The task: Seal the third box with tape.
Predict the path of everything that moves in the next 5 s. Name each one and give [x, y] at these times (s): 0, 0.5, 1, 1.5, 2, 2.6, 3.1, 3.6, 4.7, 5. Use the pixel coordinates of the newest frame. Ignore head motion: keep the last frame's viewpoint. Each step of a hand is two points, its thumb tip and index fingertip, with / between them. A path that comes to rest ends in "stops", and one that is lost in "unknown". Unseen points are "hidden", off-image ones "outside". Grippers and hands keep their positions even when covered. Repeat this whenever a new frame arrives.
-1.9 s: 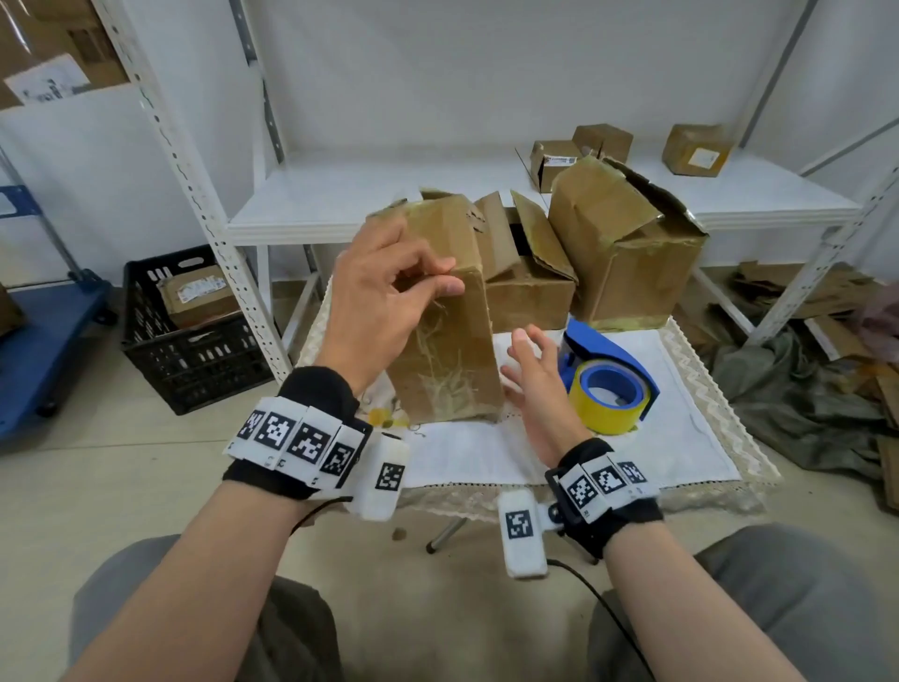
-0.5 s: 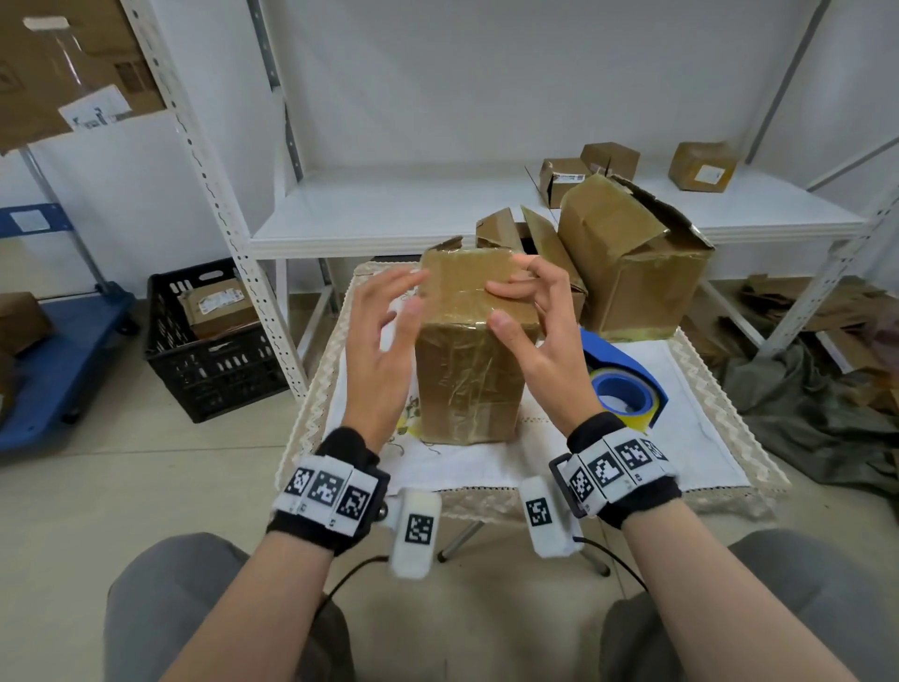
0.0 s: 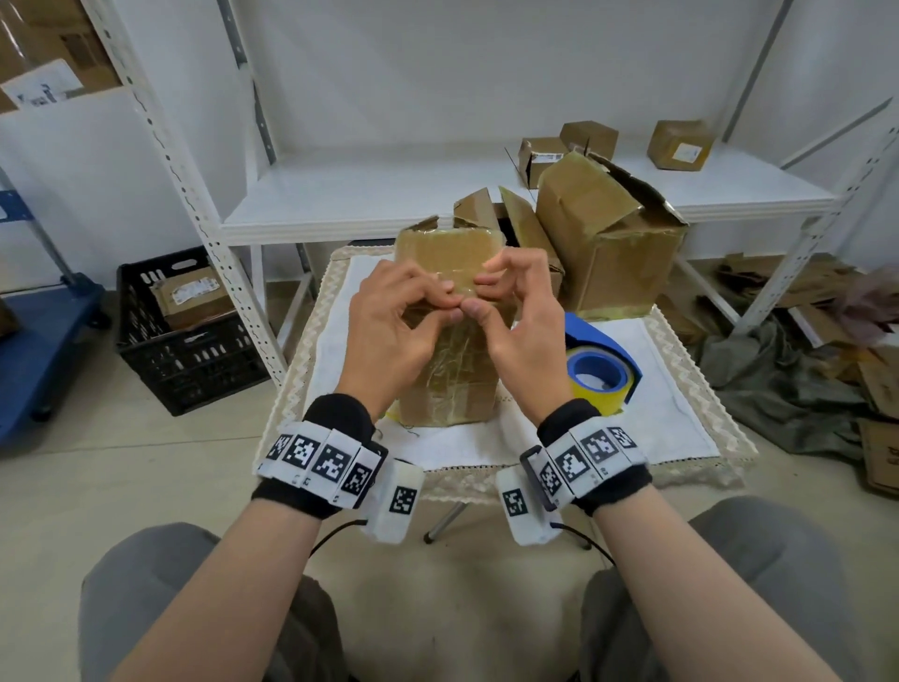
narrow taped cardboard box: [449, 326] [465, 326] [466, 327] [493, 329] stops
blue tape dispenser with yellow roll: [598, 366] [580, 365] [605, 328] [618, 263] [608, 263] [602, 265] [617, 263] [622, 265] [645, 306] [643, 307]
left hand: [456, 310]/[450, 310] [470, 311]/[457, 312] [492, 266]/[488, 274] [574, 257]/[558, 240] [566, 273]/[554, 243] [552, 259]/[523, 250] [534, 230]/[521, 239] [538, 262]/[505, 235] [485, 207]/[456, 185] [520, 179]/[500, 157]
right hand: [469, 302]/[493, 266] [603, 360]/[616, 319] [629, 349]/[634, 308] [628, 287]/[660, 210] [612, 279]/[648, 214] [607, 280]/[644, 212] [618, 273]/[648, 215] [629, 286]/[663, 221] [675, 343]/[683, 262] [643, 338]/[685, 263]

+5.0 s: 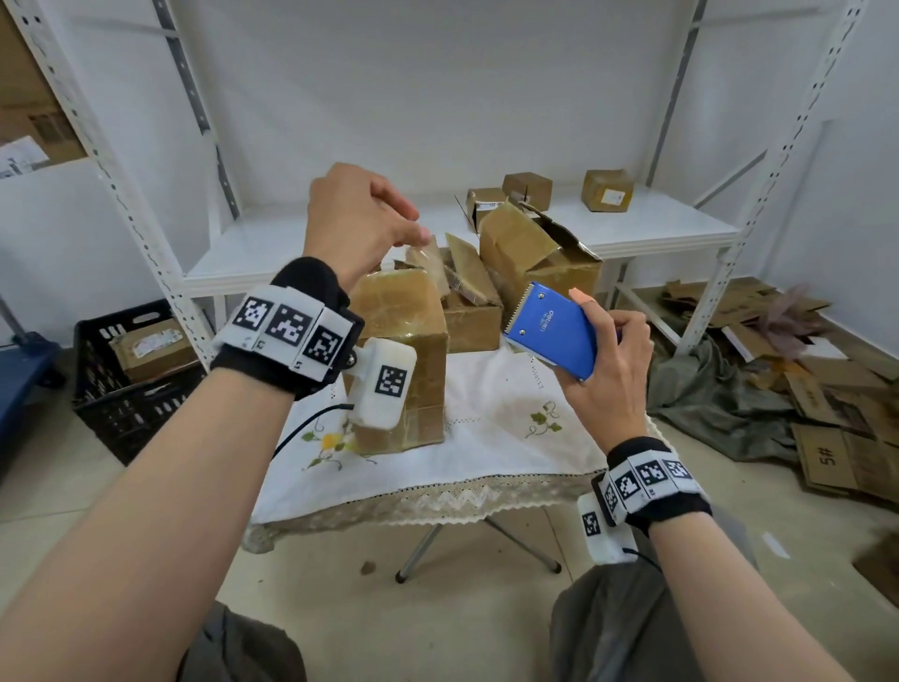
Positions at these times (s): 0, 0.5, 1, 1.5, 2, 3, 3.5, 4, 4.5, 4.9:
blue tape dispenser with yellow roll: [553, 332] [542, 325] [539, 280] [593, 365] [603, 401] stops
strip of clear tape: [466, 281] [505, 274] hidden hidden hidden [446, 283] [414, 284] [386, 320] [388, 334] [388, 331]
left hand: [435, 233]/[418, 216] [509, 245]/[507, 239] [520, 244]/[518, 253] [521, 245]/[529, 249] [532, 247]/[535, 250] [440, 259]/[432, 237] [391, 285]/[384, 265] [347, 321]/[338, 299] [345, 339]/[338, 320] [347, 350]/[342, 332]
right hand: [563, 359]/[584, 294] [527, 343]/[564, 296] [521, 298]/[563, 262] [594, 362]/[604, 370] [615, 402]/[626, 408] [536, 275]/[512, 267] [457, 280]/[469, 251] [433, 318]/[453, 253] [427, 333]/[451, 258] [427, 345]/[456, 269]

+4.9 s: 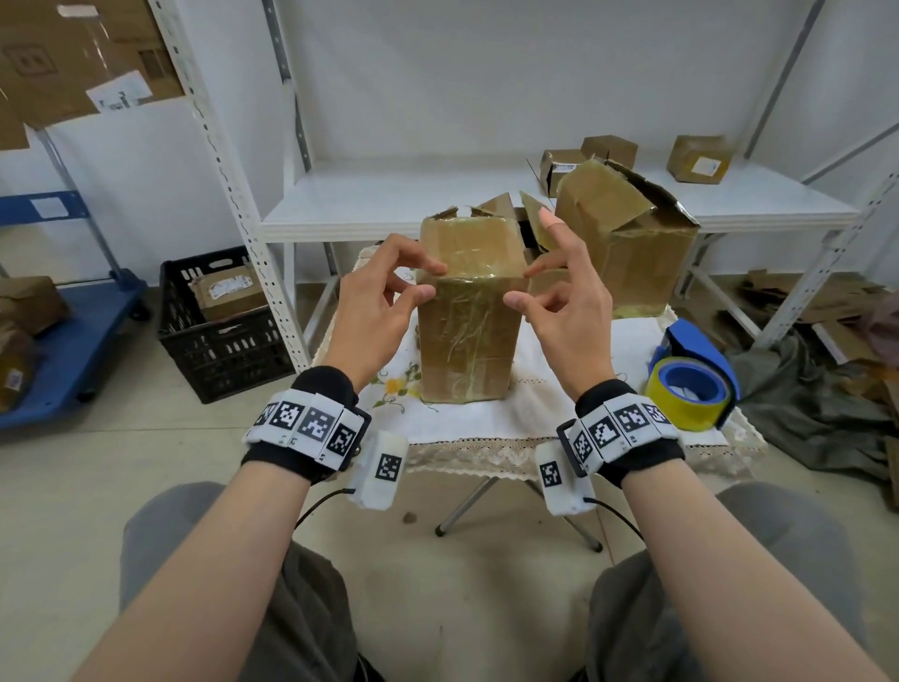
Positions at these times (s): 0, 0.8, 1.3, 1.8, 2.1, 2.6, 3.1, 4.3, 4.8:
left hand: [430, 288]/[429, 267] [429, 286]/[428, 270] [431, 279]/[431, 265] [426, 274]/[423, 261] [430, 277]/[420, 240] [449, 283]/[422, 236] [451, 280]/[414, 229] [452, 286]/[435, 281] [448, 283]/[429, 285]
right hand: [509, 292]/[552, 211] [527, 277]/[535, 219] [544, 277]/[538, 225] [502, 289]/[543, 215] [501, 289]/[519, 225] [494, 288]/[496, 233] [451, 281]/[444, 220] [458, 285]/[444, 225] [505, 281]/[520, 231]

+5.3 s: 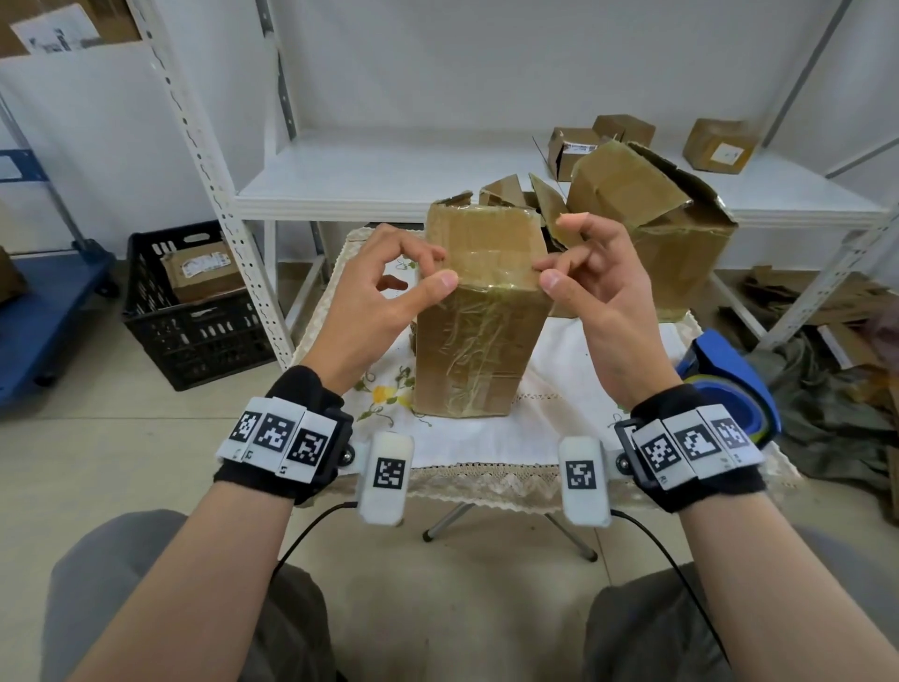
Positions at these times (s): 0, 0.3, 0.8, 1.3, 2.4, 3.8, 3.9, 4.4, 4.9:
strip of clear tape: [494, 271] [498, 274] [495, 275] [490, 278] [480, 274] stops
left hand: [449, 278]/[430, 282] [449, 281]/[433, 285] [453, 273]/[434, 285] [453, 269]/[436, 279] [453, 266]/[433, 271] [457, 291]/[450, 275] [458, 302]/[466, 266] [469, 293]/[458, 276] [442, 284]/[432, 275]
right hand: [546, 279]/[562, 228] [549, 287]/[563, 226] [549, 283]/[556, 235] [499, 304]/[508, 238] [493, 294]/[503, 269] [494, 296]/[501, 248] [490, 299]/[500, 251] [494, 288]/[511, 243] [516, 280]/[558, 241]

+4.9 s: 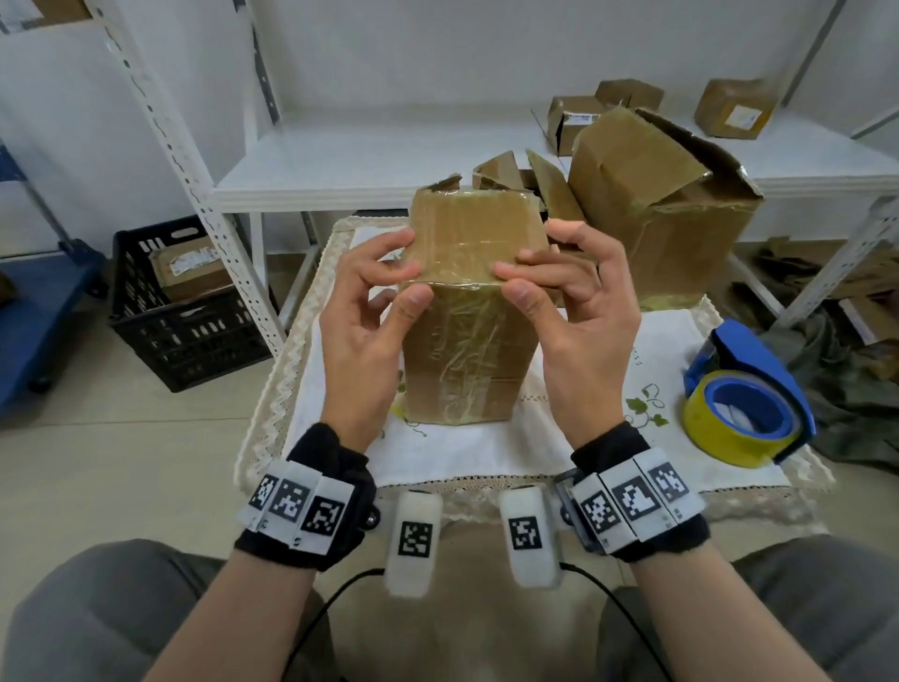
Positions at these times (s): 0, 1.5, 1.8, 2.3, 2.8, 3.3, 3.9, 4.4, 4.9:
narrow taped cardboard box: [471, 307] [468, 310] [477, 312] [488, 310] [472, 310] [444, 317] [473, 261] [467, 354] [460, 356]
strip of clear tape: [465, 273] [474, 270] [491, 272] [495, 273] [479, 272] [445, 273] hidden hidden hidden
left hand: [423, 286]/[411, 276] [435, 267]/[416, 283] [454, 258]/[426, 280] [501, 264]/[448, 262] [462, 261]/[400, 224] [367, 261]/[358, 257] [336, 265]/[341, 246] [355, 276]/[400, 293] [371, 323]/[393, 305]
right hand: [509, 279]/[557, 231] [546, 285]/[581, 236] [553, 283]/[584, 237] [551, 291]/[578, 240] [546, 268]/[572, 239] [515, 305]/[504, 322] [592, 263]/[550, 269] [581, 287]/[587, 261] [560, 292]/[561, 269]

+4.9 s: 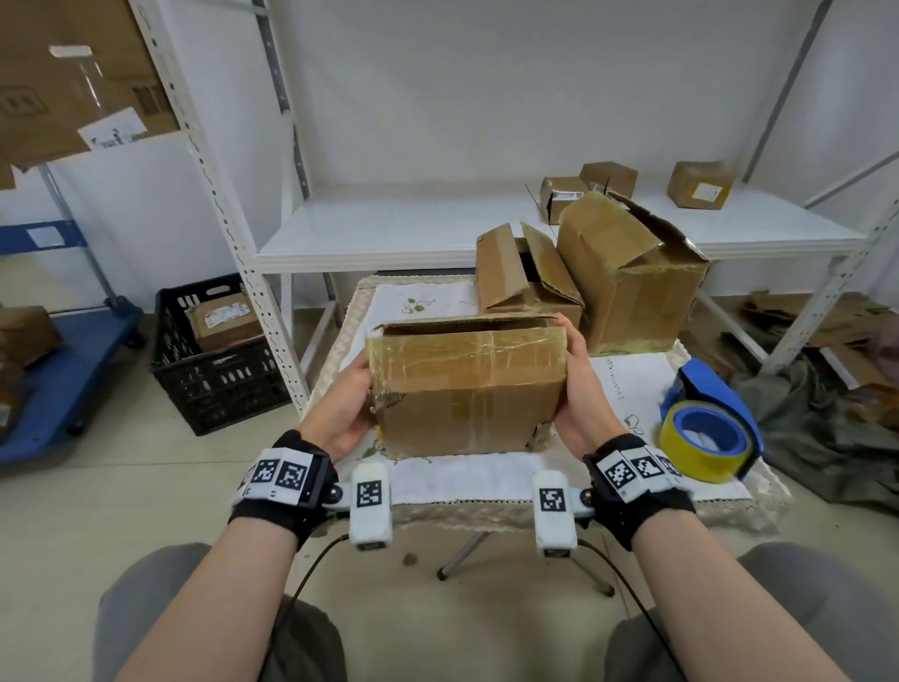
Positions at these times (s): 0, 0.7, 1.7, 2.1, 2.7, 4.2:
narrow taped cardboard box: [468, 387] [471, 365] [426, 257] [435, 271] [442, 272] [416, 272]
small open cardboard box: [528, 281] [528, 281] [528, 281] [528, 281] [519, 280] [499, 275]
left hand: [397, 359]/[414, 346] [409, 391]/[396, 300] [434, 259]/[405, 255] [439, 295]/[414, 260] [435, 292]/[422, 269] [572, 246]/[552, 226]
right hand: [547, 335]/[548, 317] [595, 289]/[557, 294] [444, 240]/[467, 214] [455, 288]/[473, 241] [559, 301]/[559, 273] [697, 236]/[728, 235]

